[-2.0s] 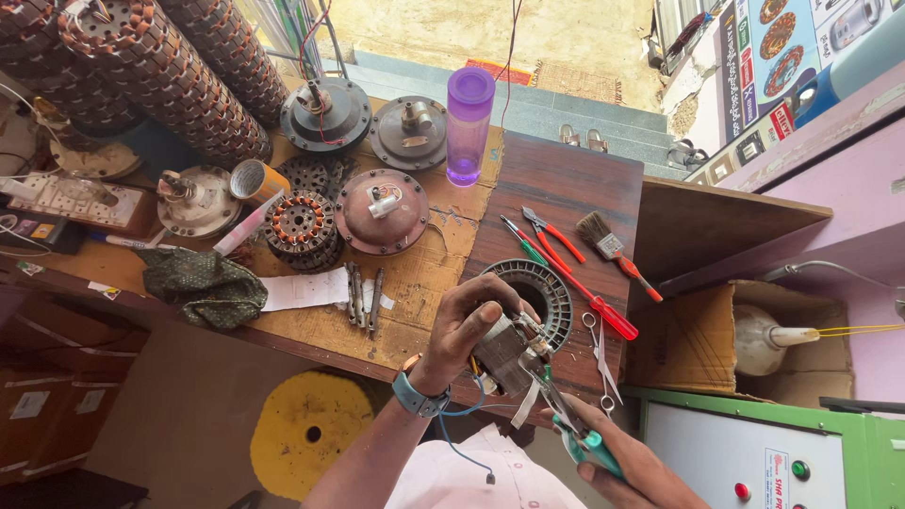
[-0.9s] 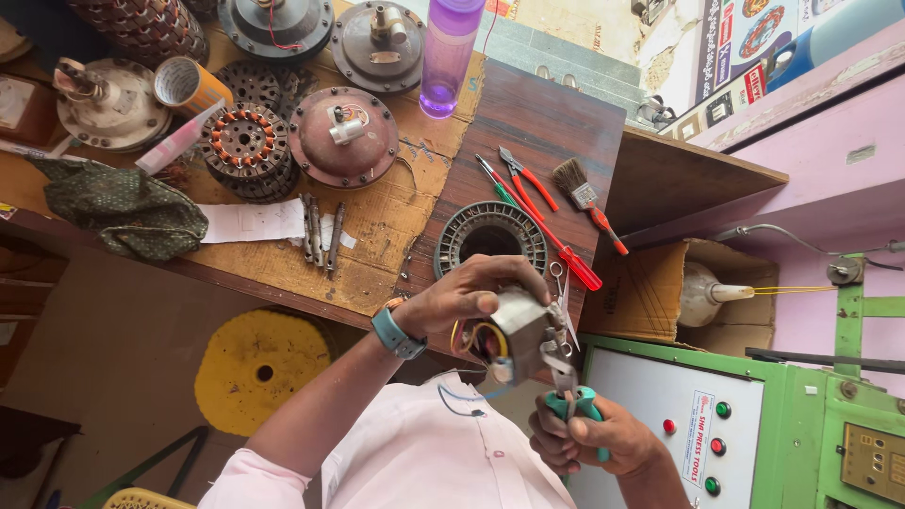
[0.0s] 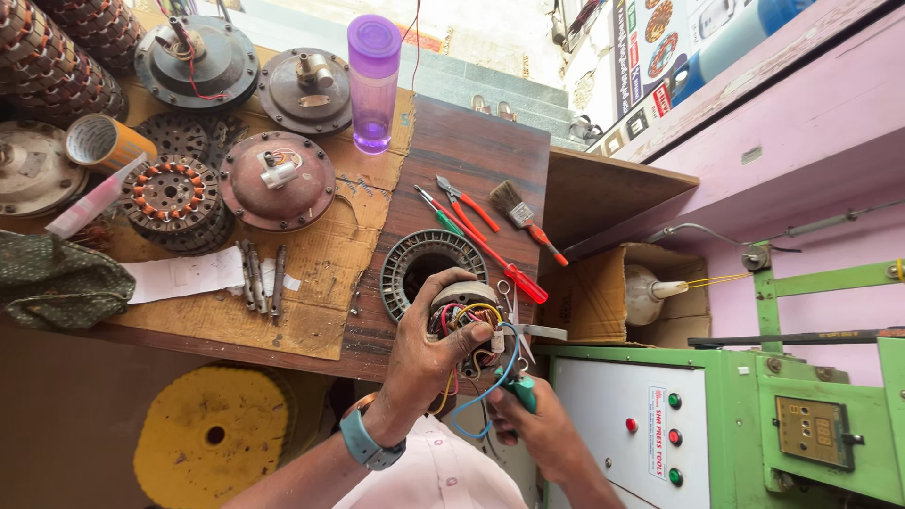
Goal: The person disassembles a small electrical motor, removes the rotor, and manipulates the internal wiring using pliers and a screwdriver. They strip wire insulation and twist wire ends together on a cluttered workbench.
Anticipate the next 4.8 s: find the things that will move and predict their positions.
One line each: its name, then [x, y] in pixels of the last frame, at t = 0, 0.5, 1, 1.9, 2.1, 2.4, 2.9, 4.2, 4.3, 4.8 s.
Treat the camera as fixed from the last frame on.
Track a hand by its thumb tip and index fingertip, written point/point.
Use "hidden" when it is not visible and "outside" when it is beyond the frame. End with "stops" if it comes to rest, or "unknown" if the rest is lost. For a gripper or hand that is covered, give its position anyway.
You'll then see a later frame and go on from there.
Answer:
small motor stator with coloured wires: [465, 320] [461, 295] [415, 307] [390, 324] [404, 322] [373, 293] [371, 287] [453, 314] [448, 328] [444, 317]
teal-handled pliers: [515, 380] [501, 332] [468, 370] [447, 400] [461, 391] [462, 397] [494, 360] hidden hidden [520, 347]
thin grey metal retaining strip: [537, 332] [530, 291] [440, 332] [412, 385] [431, 371] [406, 402] [477, 328] hidden hidden hidden
left hand: [492, 329]/[474, 280] [486, 314]/[461, 257] [365, 280]/[425, 252] [339, 295]/[405, 274] [353, 301]/[411, 266] [319, 279]/[368, 242] [318, 269]/[378, 244] [429, 385]/[437, 274] [444, 391]/[449, 279] [442, 363]/[426, 262]
right hand: [491, 392]/[494, 405] [477, 340]/[489, 317] [458, 402]/[459, 333] [463, 442]/[419, 384] [453, 408]/[426, 398] [460, 413]/[457, 382] [483, 361]/[496, 343] [484, 326]/[484, 326] [466, 351]/[469, 344] [555, 284]/[527, 285]

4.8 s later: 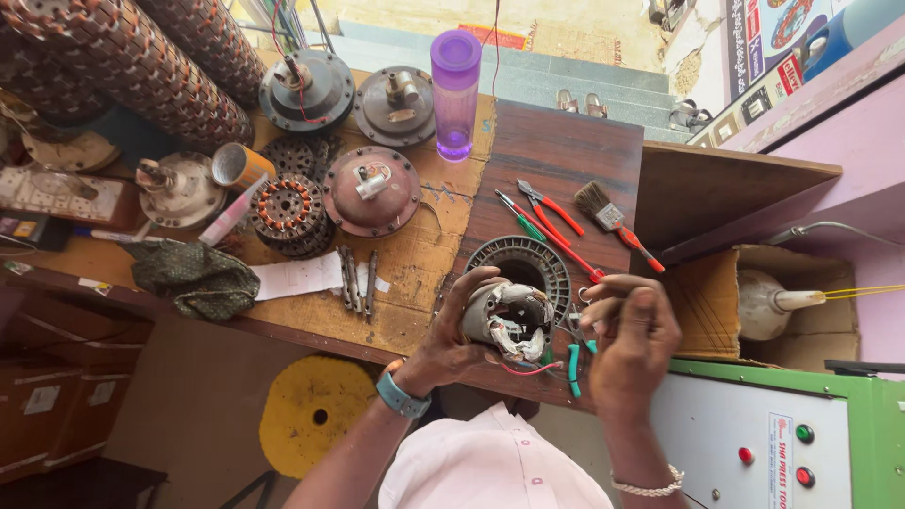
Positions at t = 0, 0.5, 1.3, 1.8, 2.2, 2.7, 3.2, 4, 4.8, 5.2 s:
small motor stator with coloured wires: [509, 320] [544, 355] [560, 390] [551, 394] [541, 365] [502, 337] [506, 356] [480, 358] [536, 306] [529, 300]
green and yellow screwdriver: [547, 353] [547, 353] [547, 353] [547, 353] [547, 353] [547, 353] [547, 353] [547, 353] [559, 346] [592, 376]
left hand: [505, 364]/[493, 265] [523, 392]/[552, 306] [526, 461]/[552, 386] [523, 458]/[533, 369] [511, 408]/[530, 381] [525, 406]/[506, 340] [493, 406]/[410, 290] [476, 408]/[472, 308] [540, 339]/[545, 267] [529, 332]/[534, 263]
right hand: [624, 293]/[594, 292] [521, 392]/[561, 295] [550, 394]/[578, 355] [534, 403]/[568, 358] [519, 398]/[557, 367] [498, 358]/[517, 303] [555, 334]/[480, 300] [610, 332]/[597, 326] [570, 357]/[561, 342] [598, 391]/[613, 370]

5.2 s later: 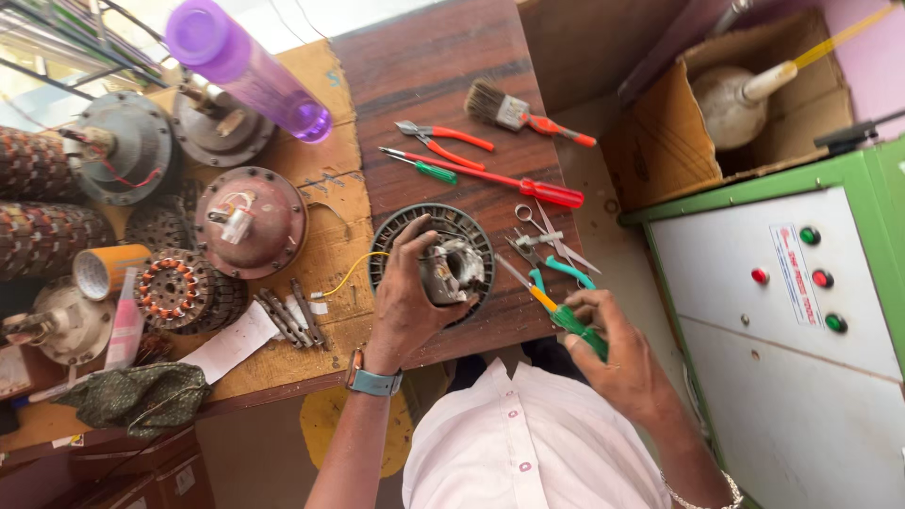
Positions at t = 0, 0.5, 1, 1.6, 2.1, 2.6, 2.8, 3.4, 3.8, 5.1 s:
small motor stator with coloured wires: [450, 271] [439, 262] [441, 260] [431, 255] [442, 270] [444, 221] [447, 200] [469, 213] [470, 202] [479, 215]
green and yellow screwdriver: [557, 312] [507, 293] [484, 280] [485, 287] [487, 278] [573, 285] [583, 286] [522, 250] [523, 250] [516, 213]
left hand: [472, 300]/[432, 234] [469, 285]/[415, 229] [471, 281]/[417, 224] [455, 282]/[412, 220] [464, 303]/[429, 235] [480, 251]/[421, 192] [478, 227]/[422, 161] [484, 244]/[456, 175] [499, 227]/[445, 158] [492, 246]/[472, 175]
right hand: [562, 334]/[573, 300] [500, 315]/[499, 273] [485, 309]/[475, 261] [512, 316]/[471, 255] [488, 273]/[493, 278] [585, 294]/[575, 276] [594, 295]/[583, 272] [524, 269]/[522, 226] [522, 269]/[526, 228] [525, 248]/[523, 214]

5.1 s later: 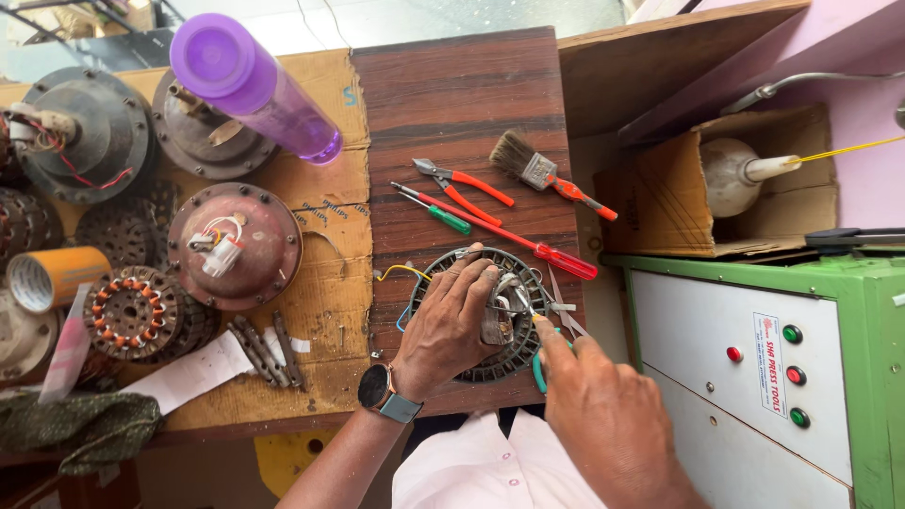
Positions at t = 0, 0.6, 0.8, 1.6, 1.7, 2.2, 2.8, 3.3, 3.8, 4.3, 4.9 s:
small motor stator with coloured wires: [493, 307] [491, 297] [503, 296] [489, 263] [489, 263] [485, 272] [496, 272] [487, 286] [515, 306] [517, 304] [538, 314]
green and yellow screwdriver: [539, 320] [555, 308] [548, 313] [533, 295] [536, 301] [596, 327] [583, 327] [599, 324] [605, 346] [601, 347] [566, 340]
round grey vented motor housing: [479, 314] [479, 314] [479, 314] [479, 314] [479, 314] [479, 314] [479, 314] [482, 288] [491, 285] [491, 285] [504, 279]
left hand: [502, 337]/[494, 268] [505, 324]/[480, 261] [519, 316]/[482, 265] [506, 282]/[463, 233] [504, 284]/[466, 232] [507, 306]/[465, 233] [533, 307]/[472, 237] [528, 325]/[471, 239] [530, 354]/[509, 264] [533, 347]/[515, 263] [533, 366]/[540, 271]
right hand: [546, 363]/[544, 318] [572, 330]/[552, 297] [561, 343]/[550, 302] [537, 291]/[535, 261] [553, 296]/[527, 296] [599, 338]/[587, 308] [592, 341]/[582, 304] [603, 343]/[598, 310] [617, 370]/[603, 330] [620, 371]/[609, 334] [611, 360]/[581, 329]

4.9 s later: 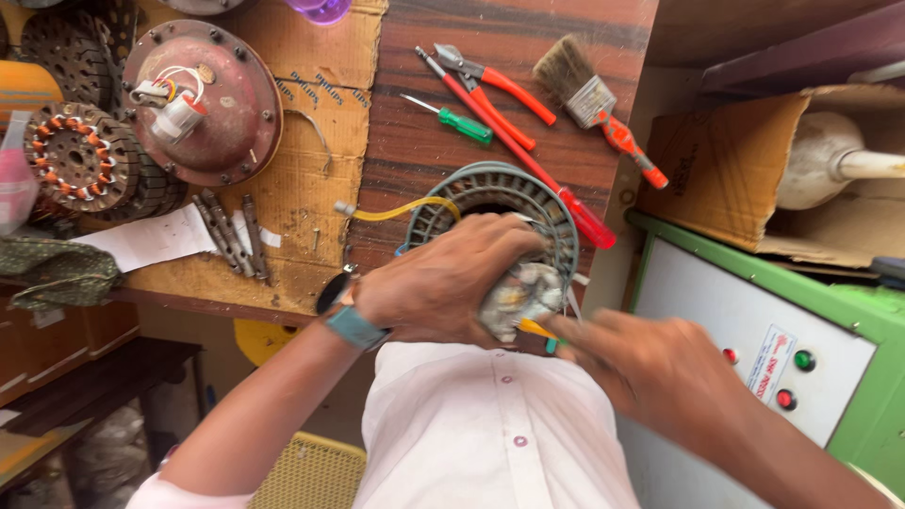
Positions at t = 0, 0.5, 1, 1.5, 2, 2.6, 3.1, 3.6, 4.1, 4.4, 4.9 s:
small motor stator with coloured wires: [519, 297] [525, 282] [478, 263] [472, 275] [420, 305] [451, 399] [448, 425] [413, 485] [419, 464] [436, 438] [415, 474]
green and yellow screwdriver: [544, 332] [697, 362] [635, 351] [546, 246] [523, 256] [516, 230] stops
round grey vented motor housing: [492, 240] [501, 247] [469, 245] [462, 260] [389, 300] stops
left hand: [494, 352]/[538, 246] [517, 337]/[536, 226] [512, 314]/[467, 208] [499, 325]/[464, 221] [452, 360]/[405, 257] [492, 496]/[428, 313] outside/[404, 446] outside/[385, 469] outside/[379, 483] [429, 497]/[407, 485] outside
right hand: [588, 373]/[566, 326] [747, 390]/[723, 345] [671, 370]/[640, 347] [573, 263]/[556, 253] [524, 280]/[529, 248] [536, 431]/[460, 294] outside/[499, 308] outside/[484, 391] [467, 494]/[455, 358] [525, 382]/[459, 313] [488, 387]/[419, 355]

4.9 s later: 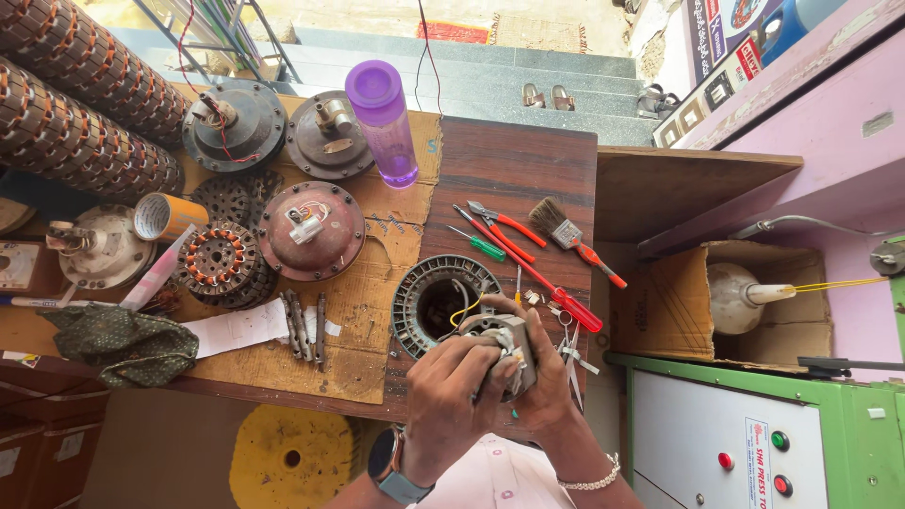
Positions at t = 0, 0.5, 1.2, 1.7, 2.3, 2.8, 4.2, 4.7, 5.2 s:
small motor stator with coloured wires: [499, 353] [519, 359] [509, 366] [516, 360] [523, 360] [519, 373] [367, 301] [376, 306] [398, 302]
left hand: [515, 359]/[500, 353] [459, 366]/[460, 353] [481, 355]/[469, 331] [480, 360]/[476, 333] [497, 346]/[482, 321] [494, 374]/[479, 350] [314, 315]/[365, 265] [329, 326]/[401, 274] [372, 314]/[415, 279]
right hand: [537, 311]/[491, 300] [570, 313]/[513, 310] [548, 336]/[504, 318] [546, 323]/[510, 314] [566, 329]/[531, 314] [550, 358]/[529, 327] [542, 367]/[522, 308] [642, 319]/[628, 296] [436, 338]/[452, 279]

